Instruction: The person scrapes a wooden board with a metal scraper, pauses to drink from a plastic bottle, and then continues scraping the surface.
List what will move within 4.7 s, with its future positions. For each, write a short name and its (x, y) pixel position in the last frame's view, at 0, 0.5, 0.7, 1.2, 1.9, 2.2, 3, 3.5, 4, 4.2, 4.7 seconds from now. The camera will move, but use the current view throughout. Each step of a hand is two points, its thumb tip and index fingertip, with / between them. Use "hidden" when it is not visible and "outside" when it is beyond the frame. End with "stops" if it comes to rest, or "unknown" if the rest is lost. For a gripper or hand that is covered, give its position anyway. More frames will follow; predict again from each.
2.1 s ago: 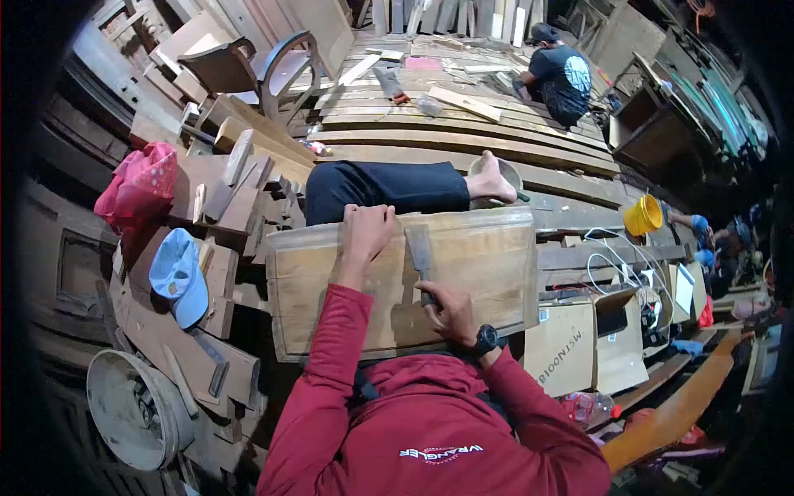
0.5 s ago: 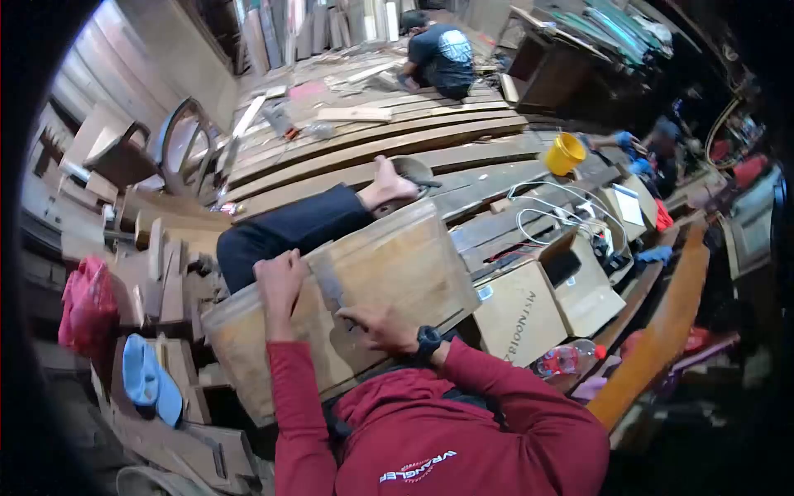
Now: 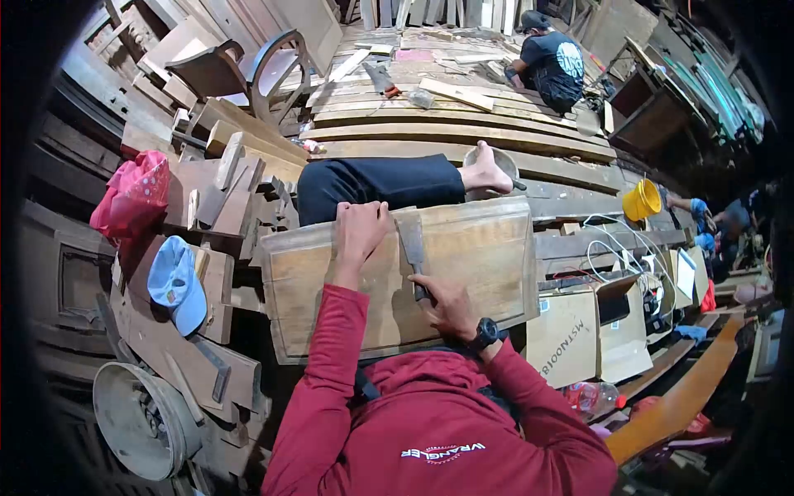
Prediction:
clear plastic bottle with red label: (591, 398) (591, 398) (591, 398) (591, 398) (591, 398) (591, 398) (591, 398) (585, 396) (580, 393) (579, 393) (651, 364)
wide wooden board: (401, 279) (400, 280) (403, 278) (422, 274) (423, 274) (424, 273) (427, 274) (429, 276) (420, 278) (420, 277) (410, 283)
left hand: (386, 204)/(377, 215) (386, 203)/(377, 216) (389, 203)/(379, 213) (387, 204)/(376, 213) (387, 204)/(376, 211) (387, 205)/(376, 212) (392, 202)/(379, 209) (421, 219)/(406, 205) (420, 231)/(406, 207) (419, 235)/(405, 208) (419, 244)/(408, 206)
right hand: (426, 297)/(415, 281) (428, 296)/(416, 279) (424, 302)/(415, 281) (418, 308)/(412, 282) (419, 307)/(413, 282) (419, 307)/(413, 283) (418, 306)/(413, 285) (513, 330)/(515, 313) (596, 404)/(608, 390) (605, 400)/(615, 392) (693, 350)/(690, 358)

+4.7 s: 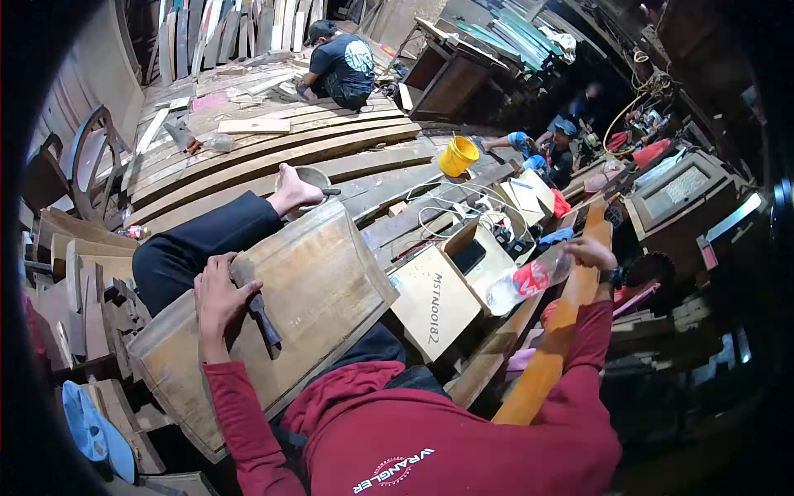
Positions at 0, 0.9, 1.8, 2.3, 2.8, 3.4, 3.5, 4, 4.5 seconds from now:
metal scraper with dark handle: (257, 309) (258, 305) (263, 292) (264, 292) (264, 285) (263, 288) (262, 289) (262, 294) (261, 302)
clear plastic bottle with red label: (530, 279) (525, 202) (473, 176) (462, 177) stops
wide wooden board: (267, 325) (267, 320) (277, 276) (276, 261) (281, 254) (282, 257) (282, 258) (276, 270) (257, 325)
left hand: (257, 285)/(232, 254) (259, 284)/(235, 254) (270, 277)/(242, 240) (275, 269)/(241, 243) (277, 258)/(242, 241) (275, 261)/(242, 242) (274, 263)/(241, 243) (268, 275)/(243, 240) (247, 260)/(234, 253)
right hand: (564, 247)/(565, 255) (571, 188)/(572, 193) (498, 165)/(505, 171) (486, 158)/(493, 163) (491, 159)/(497, 162) (483, 155)/(491, 157) (481, 156)/(488, 160) (436, 140)/(437, 134) (286, 353)/(268, 322)

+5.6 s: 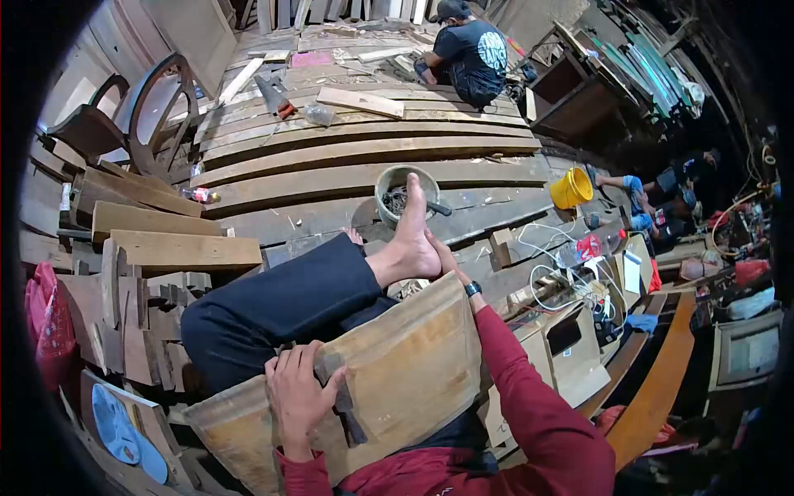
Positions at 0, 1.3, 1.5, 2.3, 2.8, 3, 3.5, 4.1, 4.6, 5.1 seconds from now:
metal scraper with dark handle: (341, 399) (343, 399) (342, 400) (343, 413) (359, 422) (365, 413) (370, 428) (354, 416) (364, 438) (352, 440)
wide wooden board: (347, 387) (347, 388) (343, 389) (332, 416) stops
left hand: (344, 372)/(317, 348) (345, 372)/(318, 344) (345, 373)/(319, 347) (310, 366)/(303, 358) (276, 358)/(278, 352) (272, 356)/(277, 351) (273, 360)/(277, 354) (273, 362)/(278, 357) (273, 366)/(278, 360) (259, 366)/(265, 358)
right hand: (426, 228)/(407, 235) (428, 245)/(413, 249) (429, 250)/(416, 254) (429, 341)/(420, 328) (378, 460)/(365, 434) (384, 453)/(370, 426) (383, 453)/(366, 437) (379, 450)/(361, 431) (380, 461)/(362, 452) (373, 479)/(362, 467)

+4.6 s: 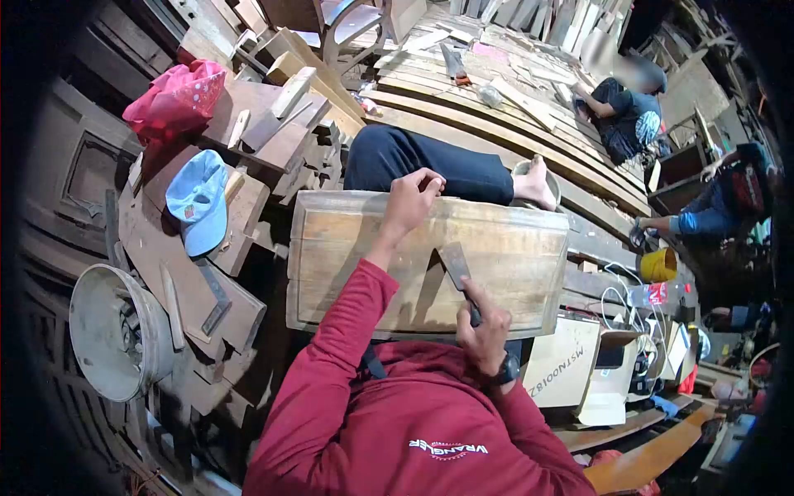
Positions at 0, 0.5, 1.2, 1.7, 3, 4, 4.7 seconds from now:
metal scraper with dark handle: (462, 280) (451, 277) (446, 269) (448, 272) (452, 268) (446, 270) (444, 272)
left hand: (438, 178)/(440, 182) (429, 172)/(432, 174) (429, 187)/(425, 187) (428, 178)/(425, 179) (69, 333)/(39, 276) unknown
right hand: (464, 304)/(466, 275) (449, 317)/(448, 298) (458, 317)/(446, 295) (456, 308)/(449, 292) (459, 308)/(450, 287) (448, 312)/(440, 293) (447, 311)/(441, 291)

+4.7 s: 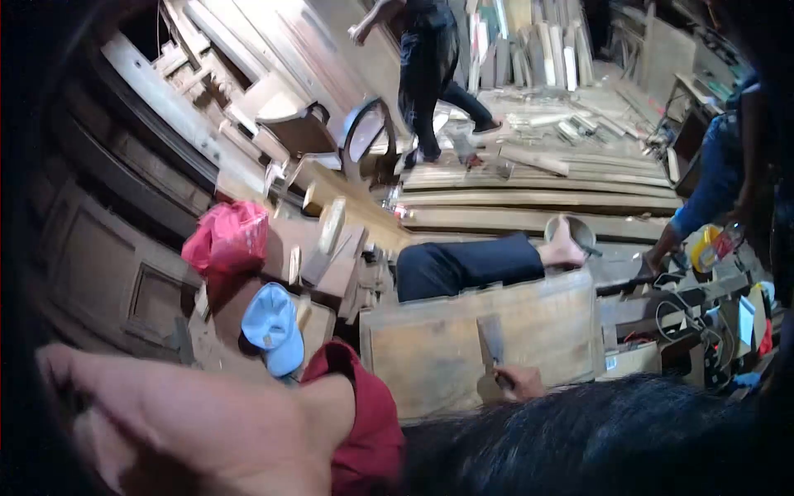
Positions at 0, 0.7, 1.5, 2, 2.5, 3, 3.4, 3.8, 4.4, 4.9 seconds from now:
left hand: (142, 399)/(108, 369) (286, 452)/(224, 435) (285, 446)/(223, 423) (583, 246)/(574, 219) (588, 236)/(581, 218) (523, 258)/(514, 218) (385, 311)/(360, 262) (365, 316)/(339, 268) (280, 334)/(250, 293) (290, 341)/(263, 301)

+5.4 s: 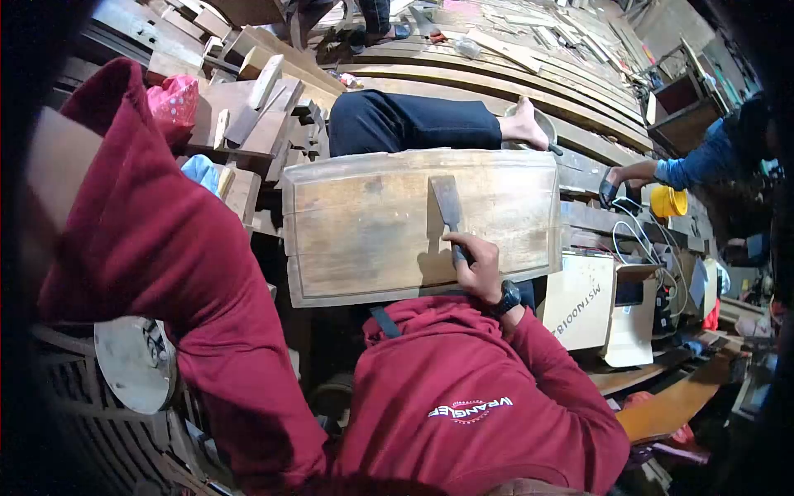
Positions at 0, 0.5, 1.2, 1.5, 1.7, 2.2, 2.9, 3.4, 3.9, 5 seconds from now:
left hand: (118, 130)/(106, 77) (137, 115)/(127, 64) (154, 112)/(142, 69) (152, 143)/(132, 102) (313, 86)/(301, 65) (415, 140)/(406, 146) stops

